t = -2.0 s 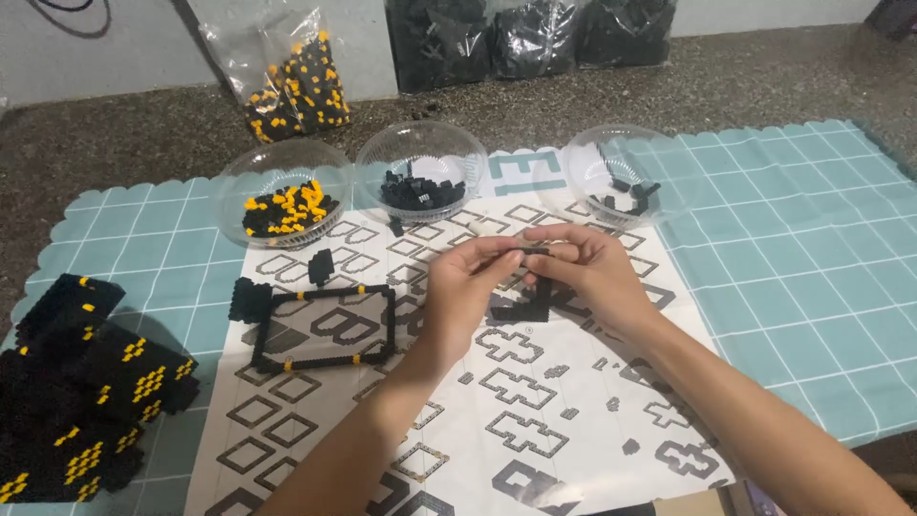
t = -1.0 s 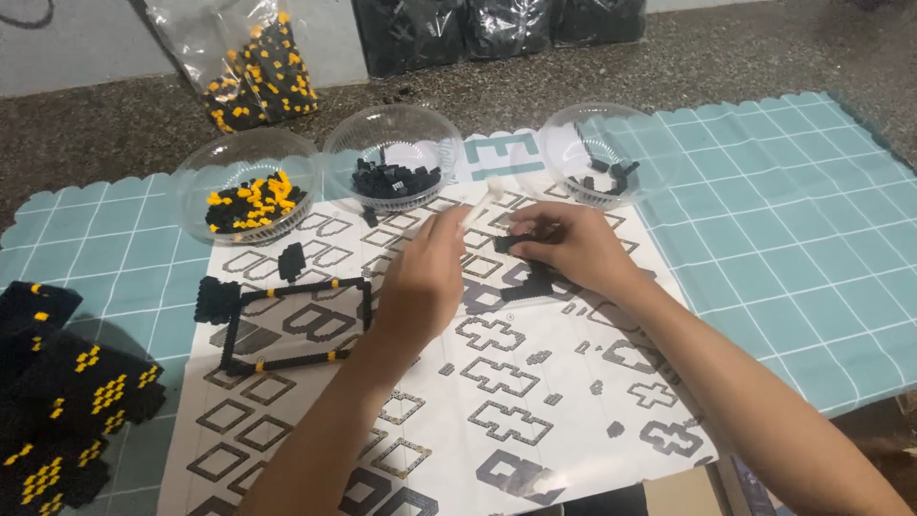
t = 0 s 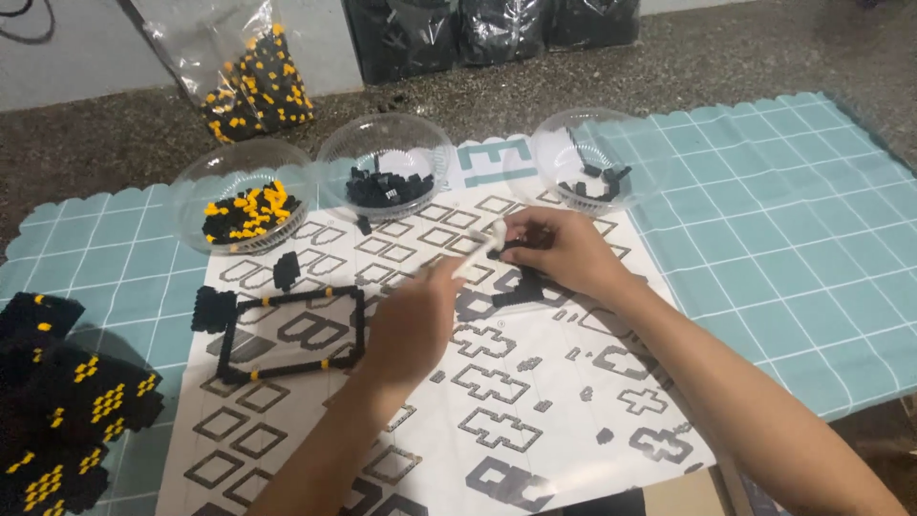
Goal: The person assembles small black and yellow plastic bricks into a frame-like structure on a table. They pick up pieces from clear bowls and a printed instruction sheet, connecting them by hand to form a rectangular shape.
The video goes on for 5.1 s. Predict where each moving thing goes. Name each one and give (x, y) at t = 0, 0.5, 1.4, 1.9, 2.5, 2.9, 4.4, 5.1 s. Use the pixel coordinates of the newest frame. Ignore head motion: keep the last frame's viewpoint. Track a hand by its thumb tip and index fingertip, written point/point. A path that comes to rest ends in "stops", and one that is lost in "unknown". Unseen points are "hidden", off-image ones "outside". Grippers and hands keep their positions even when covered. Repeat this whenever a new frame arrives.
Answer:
black U-shaped brick assembly: (529, 277) (525, 279) (504, 255) (504, 246) (517, 239) stops
small white plastic hammer: (470, 257) (461, 242) (423, 223) (439, 231) (457, 261) (454, 239) (458, 245) (432, 247)
left hand: (457, 281)/(455, 261) (449, 269)/(448, 251) (415, 242)/(414, 225) (427, 250)/(427, 233) (448, 277)/(450, 261) (443, 253)/(447, 230) (443, 263)/(450, 239) (420, 264)/(424, 238)
right hand: (505, 256)/(499, 228) (503, 257)/(496, 232) (500, 272)/(496, 215) (510, 266)/(498, 217) (533, 249)/(513, 216) (533, 250)/(513, 218) (528, 250)/(512, 221) (528, 255)/(514, 203)

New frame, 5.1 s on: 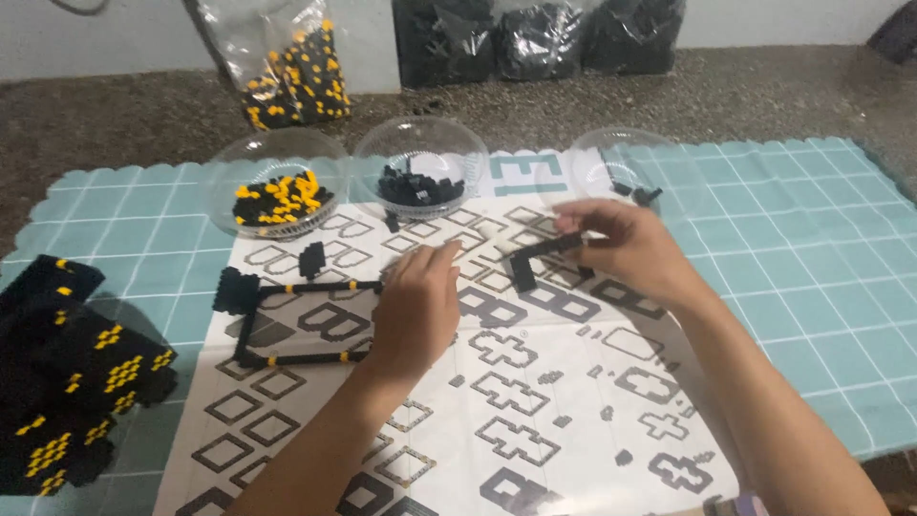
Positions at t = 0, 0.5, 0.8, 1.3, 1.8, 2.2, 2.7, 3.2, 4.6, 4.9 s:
black U-shaped brick assembly: (547, 249) (535, 256) (537, 258) (540, 258) (538, 258) (538, 258) (521, 267) stops
small white plastic hammer: (466, 249) (487, 248) stops
left hand: (454, 265)/(459, 240) (502, 296)/(497, 255) (500, 292)/(501, 257) (504, 295)/(507, 259) (501, 296)/(504, 259) (502, 296)/(505, 260) (531, 358)/(536, 331) (595, 400)/(613, 383) (610, 411)/(619, 380) (611, 413)/(618, 380)
right hand: (562, 267)/(553, 214) (566, 272)/(552, 210) (569, 273)/(551, 219) (571, 272)/(552, 223) (571, 270)/(552, 226) (569, 272)/(551, 227) (539, 276)/(522, 255) (534, 271)/(516, 257) stops

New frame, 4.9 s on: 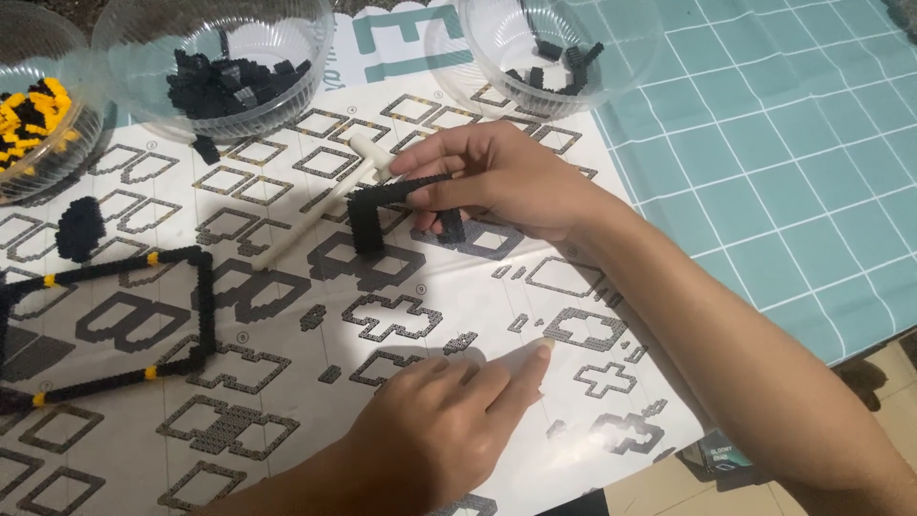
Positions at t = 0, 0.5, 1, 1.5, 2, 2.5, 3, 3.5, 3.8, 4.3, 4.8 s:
black U-shaped brick assembly: (400, 191) (401, 191) (397, 197) (398, 177) (306, 162) (263, 161) (263, 165) (265, 160) (289, 164) (363, 224) (383, 238)
small black brick: hidden hidden hidden hidden hidden hidden hidden (133, 8) (233, 110) (315, 171) (348, 194)
left hand: (537, 385)/(542, 345) (519, 368)/(540, 340) (341, 213)/(314, 178) (336, 201)/(317, 159) (225, 194)/(248, 176) (196, 202)/(220, 165) (199, 194)/(232, 159) (205, 192)/(232, 159) (276, 179)/(220, 145) (337, 199)/(291, 136) (351, 205)/(345, 163)
right hand: (416, 200)/(389, 178) (417, 204)/(391, 177) (426, 192)/(395, 158) (415, 206)/(389, 166) (386, 169)/(374, 158) (188, 29)/(175, 34) (209, 47)/(200, 46) outside (251, 119)/(207, 91) (321, 187)/(303, 132) (346, 195)/(340, 148)

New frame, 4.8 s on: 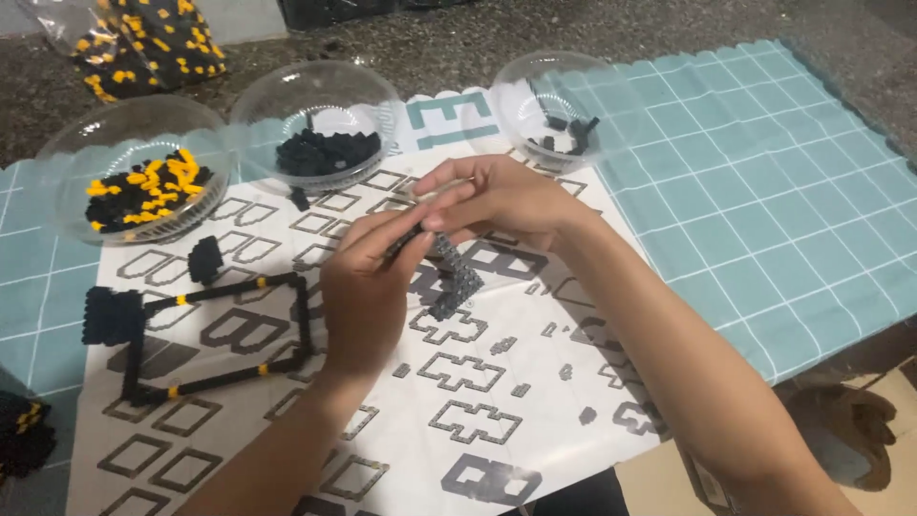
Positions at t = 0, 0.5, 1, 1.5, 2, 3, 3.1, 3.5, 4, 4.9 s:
black U-shaped brick assembly: (447, 258) (454, 270) (461, 261) (465, 259) (468, 259) (468, 257) (469, 257) (472, 259) (475, 262) (486, 243)
left hand: (428, 232)/(423, 203) (392, 218)/(397, 203) (393, 224)/(404, 203) (402, 223)/(415, 214) (400, 223)/(414, 216) (402, 224)/(411, 216) (403, 225)/(412, 215) (406, 225)/(414, 221) (415, 230)/(418, 219) (387, 236)/(396, 211)
right hand: (423, 226)/(412, 194) (433, 254)/(407, 213) (443, 238)/(419, 223) (441, 226)/(411, 213) (443, 229)/(412, 212) (442, 235)/(411, 211) (444, 234)/(413, 209) (443, 237)/(414, 210) (451, 237)/(419, 213) (472, 227)/(456, 197)

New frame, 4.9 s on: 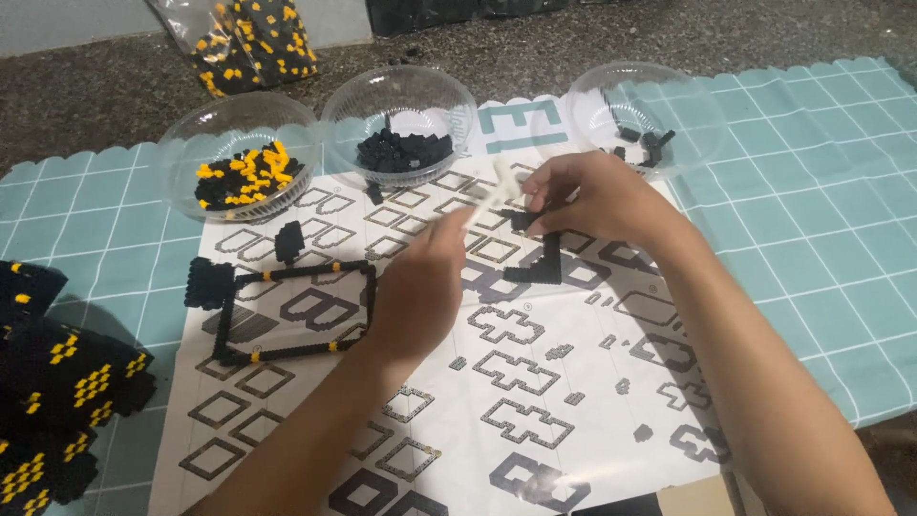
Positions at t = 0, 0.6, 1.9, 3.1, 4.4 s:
black U-shaped brick assembly: (549, 249) (550, 249) (551, 253) (515, 173) (536, 129)
small white plastic hammer: (484, 205) (498, 192) (493, 211) (486, 221) hidden
left hand: (456, 234)/(465, 211) (459, 241)/(474, 196) (463, 242)/(472, 214) (462, 220)/(451, 194) (490, 170)/(486, 152)
right hand: (537, 232)/(523, 202) (541, 232)/(525, 203) (540, 239)/(525, 200) (548, 131)/(524, 146) (489, 173)/(491, 182)

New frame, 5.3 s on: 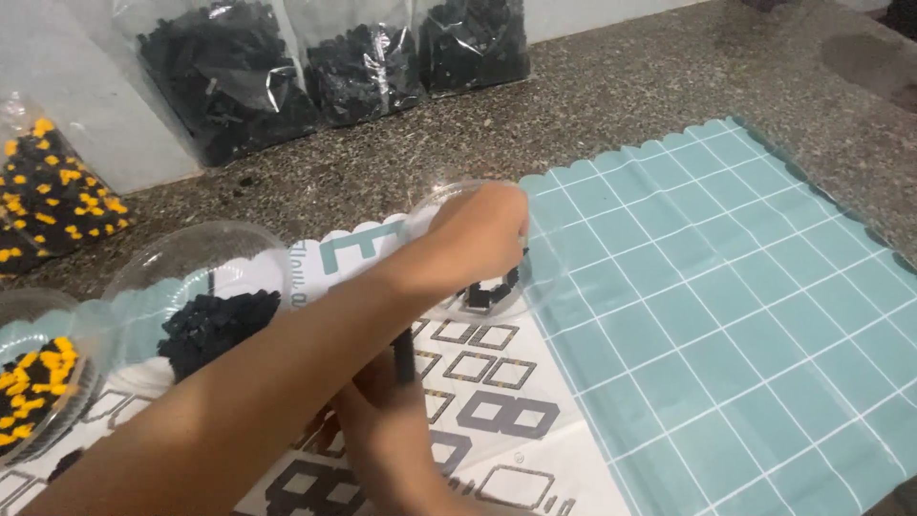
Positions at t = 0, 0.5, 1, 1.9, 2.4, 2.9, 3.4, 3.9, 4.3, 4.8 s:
black U-shaped brick assembly: (403, 351) (416, 352) (324, 325) (319, 324) (327, 319) (316, 330) (323, 327) (313, 330) stops
left hand: (502, 240)/(506, 248) (529, 232)/(529, 249) (174, 430)/(171, 396) (211, 488)/(214, 442) (214, 488)/(212, 450) (209, 489)/(207, 451) stops
right hand: (303, 366)/(309, 391) (333, 351)/(330, 352) (269, 373)/(272, 362) (282, 388)/(282, 360) (298, 388)/(297, 360) (282, 398)/(281, 366) (286, 396)/(288, 364) (279, 400)/(283, 368) stops

